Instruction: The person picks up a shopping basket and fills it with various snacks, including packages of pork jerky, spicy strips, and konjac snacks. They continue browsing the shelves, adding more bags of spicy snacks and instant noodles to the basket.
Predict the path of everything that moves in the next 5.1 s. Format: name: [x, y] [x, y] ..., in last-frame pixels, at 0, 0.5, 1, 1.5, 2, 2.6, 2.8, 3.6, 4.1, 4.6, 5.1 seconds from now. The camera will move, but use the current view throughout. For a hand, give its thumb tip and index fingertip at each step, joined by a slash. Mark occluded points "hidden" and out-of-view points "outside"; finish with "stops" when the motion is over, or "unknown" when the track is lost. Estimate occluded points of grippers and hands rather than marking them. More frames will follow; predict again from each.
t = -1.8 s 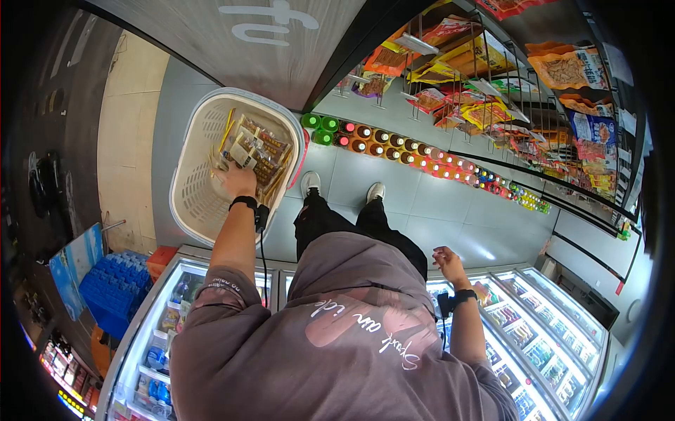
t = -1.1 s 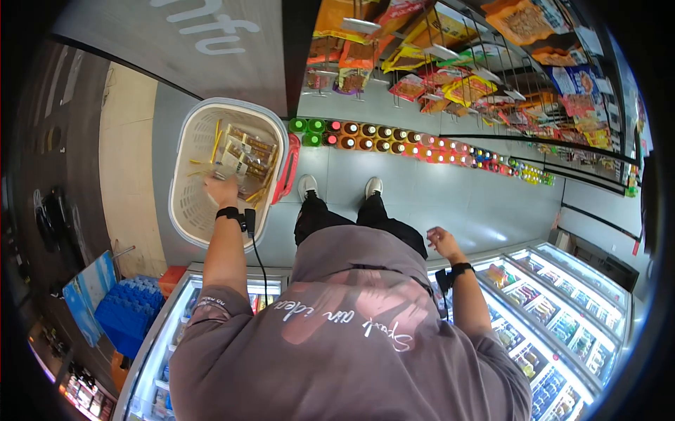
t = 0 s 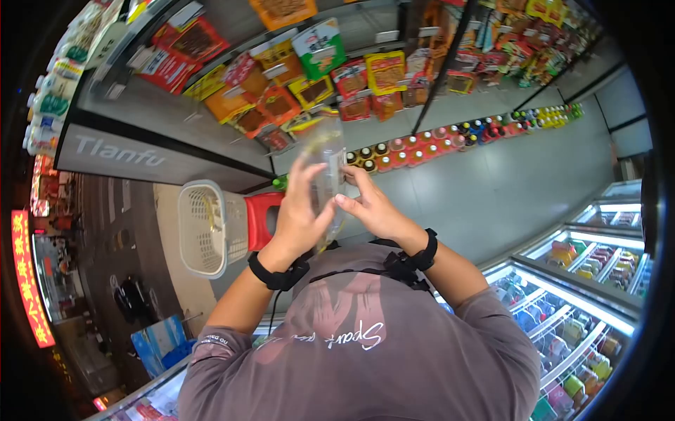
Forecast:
clear pork jerky package: [325, 179] [426, 154] [348, 120] [401, 80] [395, 62] [382, 46] [373, 42] [364, 24] stops
clear pork jerky package: [319, 177] [407, 152] [316, 142] [308, 130] [329, 126] [327, 131] [325, 141] [358, 110] [393, 72] [385, 66] [386, 66]
left hand: [332, 202]/[322, 164] [363, 146]/[346, 106] [316, 141]/[323, 130] [304, 136]/[294, 128] [330, 136]/[314, 128] [329, 143]/[311, 135] [329, 154]/[312, 147] [359, 117]/[343, 107] [350, 134]/[341, 127] [338, 144]/[334, 141] [333, 154]/[328, 150]
right hand: [336, 202]/[341, 170] [440, 177]/[429, 151] [385, 138]/[384, 132] [414, 93]/[413, 86] [405, 74]/[406, 70] [391, 50]/[391, 48] [381, 42]/[386, 43] [372, 101]/[364, 96] [402, 69]/[403, 61] [394, 61]/[397, 56] [396, 61]/[397, 55]

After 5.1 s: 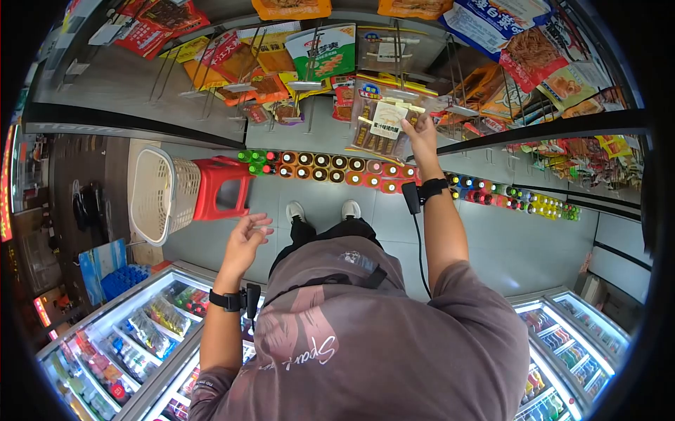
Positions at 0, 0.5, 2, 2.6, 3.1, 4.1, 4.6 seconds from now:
clear pork jerky package: [388, 119] [389, 64] hidden hidden hidden [393, 56] [393, 56]
clear pork jerky package: hidden hidden [166, 175] [166, 189] [171, 191] [148, 219] [309, 318]
clear pork jerky package: hidden hidden hidden hidden hidden [143, 218] [306, 313]
left hand: [264, 229]/[265, 214] [259, 229]/[259, 216] [177, 166]/[169, 180] [169, 189]/[167, 193] [171, 193]/[172, 190] [152, 258]/[135, 232] [277, 343]/[293, 322]
right hand: [403, 120]/[410, 110] [400, 67]/[413, 67] [261, 232]/[269, 230] [280, 250]/[285, 249] [270, 244]/[279, 242] [151, 264]/[165, 208] [321, 348]/[311, 285]

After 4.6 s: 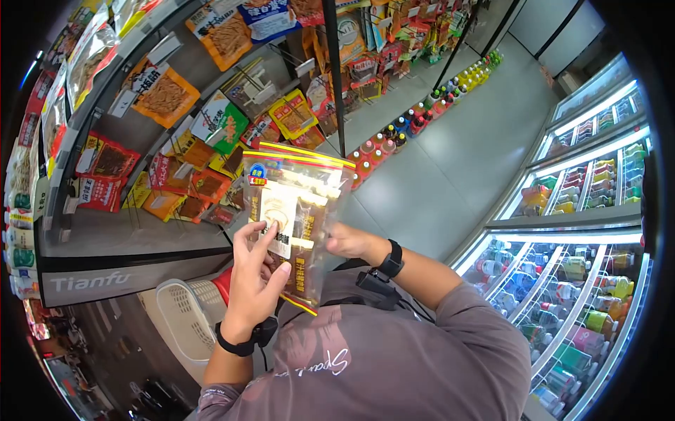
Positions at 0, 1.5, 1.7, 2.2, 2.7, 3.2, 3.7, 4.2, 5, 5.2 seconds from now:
clear pork jerky package: [293, 226] [280, 236] [263, 238] [243, 218] [292, 153] [286, 126] [283, 126] [267, 109] [254, 87] [254, 87]
clear pork jerky package: [287, 223] [262, 246] [230, 255] [217, 251] [216, 238] [230, 221] [229, 222] [231, 226] [258, 194] [273, 176]
left hand: [286, 268]/[275, 228] [243, 259]/[246, 237] [231, 261]/[230, 243] [195, 266]/[197, 249] [200, 249]/[195, 236] [222, 226]/[215, 218] [221, 225]/[214, 219] [222, 227]/[214, 222] [254, 190]/[245, 184] [269, 170]/[259, 164]
right hand: [326, 246]/[291, 219] [298, 234]/[296, 215] [284, 235]/[284, 215] [273, 209]/[280, 198] [311, 139]/[314, 135] [299, 118]/[299, 114] [297, 120]/[297, 115] [275, 99]/[277, 97] [275, 160]/[267, 157] [293, 146]/[287, 140]

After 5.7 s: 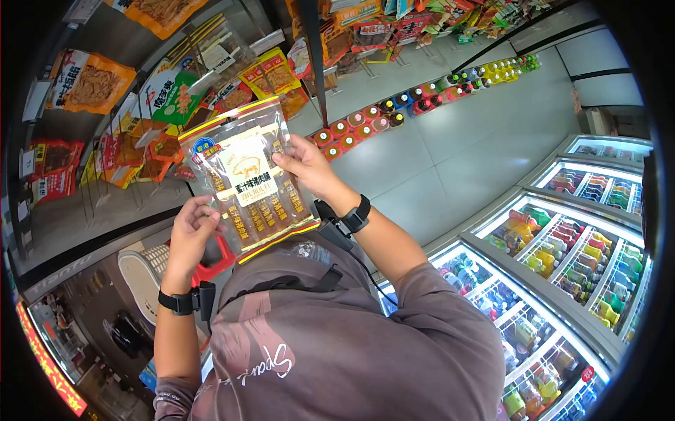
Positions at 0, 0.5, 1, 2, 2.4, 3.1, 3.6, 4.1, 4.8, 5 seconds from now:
cream plastic shopping basket: [146, 279] [146, 279] [146, 279] [146, 279] [146, 279] [146, 279] [146, 279] [148, 287] [206, 296] [267, 286]
clear pork jerky package: [249, 179] [245, 183] [245, 125] [228, 84] [226, 65] [225, 55] stops
left hand: [215, 214]/[212, 199] [206, 229]/[207, 216] [200, 238]/[202, 228] [203, 260]/[204, 249] [197, 282]/[199, 272] [182, 315]/[183, 319] [167, 326]/[173, 324] [133, 313]/[134, 311] [175, 333]/[179, 326] [241, 353]/[247, 342]
right hand: [275, 156]/[270, 142] [267, 159]/[263, 147] [262, 111]/[264, 98] [242, 63]/[249, 63] [245, 58]/[261, 47] [305, 193]/[310, 194] [253, 253]/[257, 249] [225, 259]/[231, 252] [281, 271]/[294, 258] [337, 279]/[348, 262]

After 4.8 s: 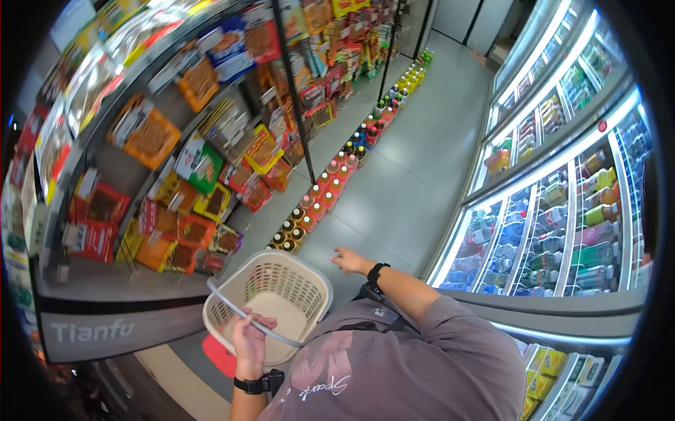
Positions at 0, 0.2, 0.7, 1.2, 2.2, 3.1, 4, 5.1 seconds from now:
cream plastic shopping basket: [269, 305] [322, 252] [420, 162] [467, 105] [442, 52] [432, 43] [439, 41] [437, 40]
green snack bag: hidden hidden hidden hidden [401, 22] [401, 22] hidden [414, 27]
left hand: [245, 317]/[248, 311] [321, 266]/[323, 261] [458, 134]/[456, 144] [477, 77]/[475, 82] [453, 31]/[451, 32] [437, 29]/[434, 31] [447, 33]/[445, 35] [444, 28]/[442, 31]
right hand: [329, 258]/[335, 250] [375, 236]/[377, 231] [475, 180]/[477, 182] [492, 97]/[493, 95] [484, 46]/[482, 45] [432, 19]/[429, 18] [397, 22]/[396, 23] [418, 28]/[417, 28]

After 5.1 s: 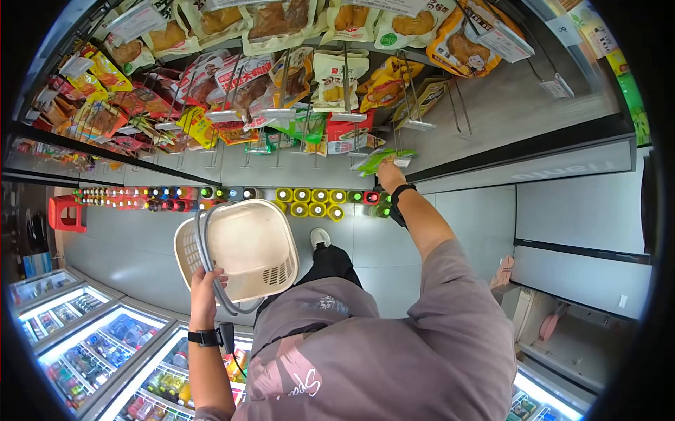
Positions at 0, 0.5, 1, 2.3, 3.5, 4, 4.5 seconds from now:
cream plastic shopping basket: [238, 250] [222, 260] [206, 256] [204, 258] [237, 245] [241, 250] [240, 250]
green snack bag: [382, 161] [363, 195] [295, 256] [244, 244] stops
left hand: [217, 271]/[216, 265] [204, 267]/[206, 261] [200, 252]/[207, 250] [167, 264]/[184, 264] [195, 275]/[205, 272] [202, 280]/[210, 275] [203, 276]/[210, 270]
right hand: [380, 172]/[383, 169] [375, 201]/[373, 198] [308, 254]/[312, 252] [263, 224]/[258, 217] [355, 126]/[361, 116] [359, 120]/[358, 113] [360, 129]/[360, 122]

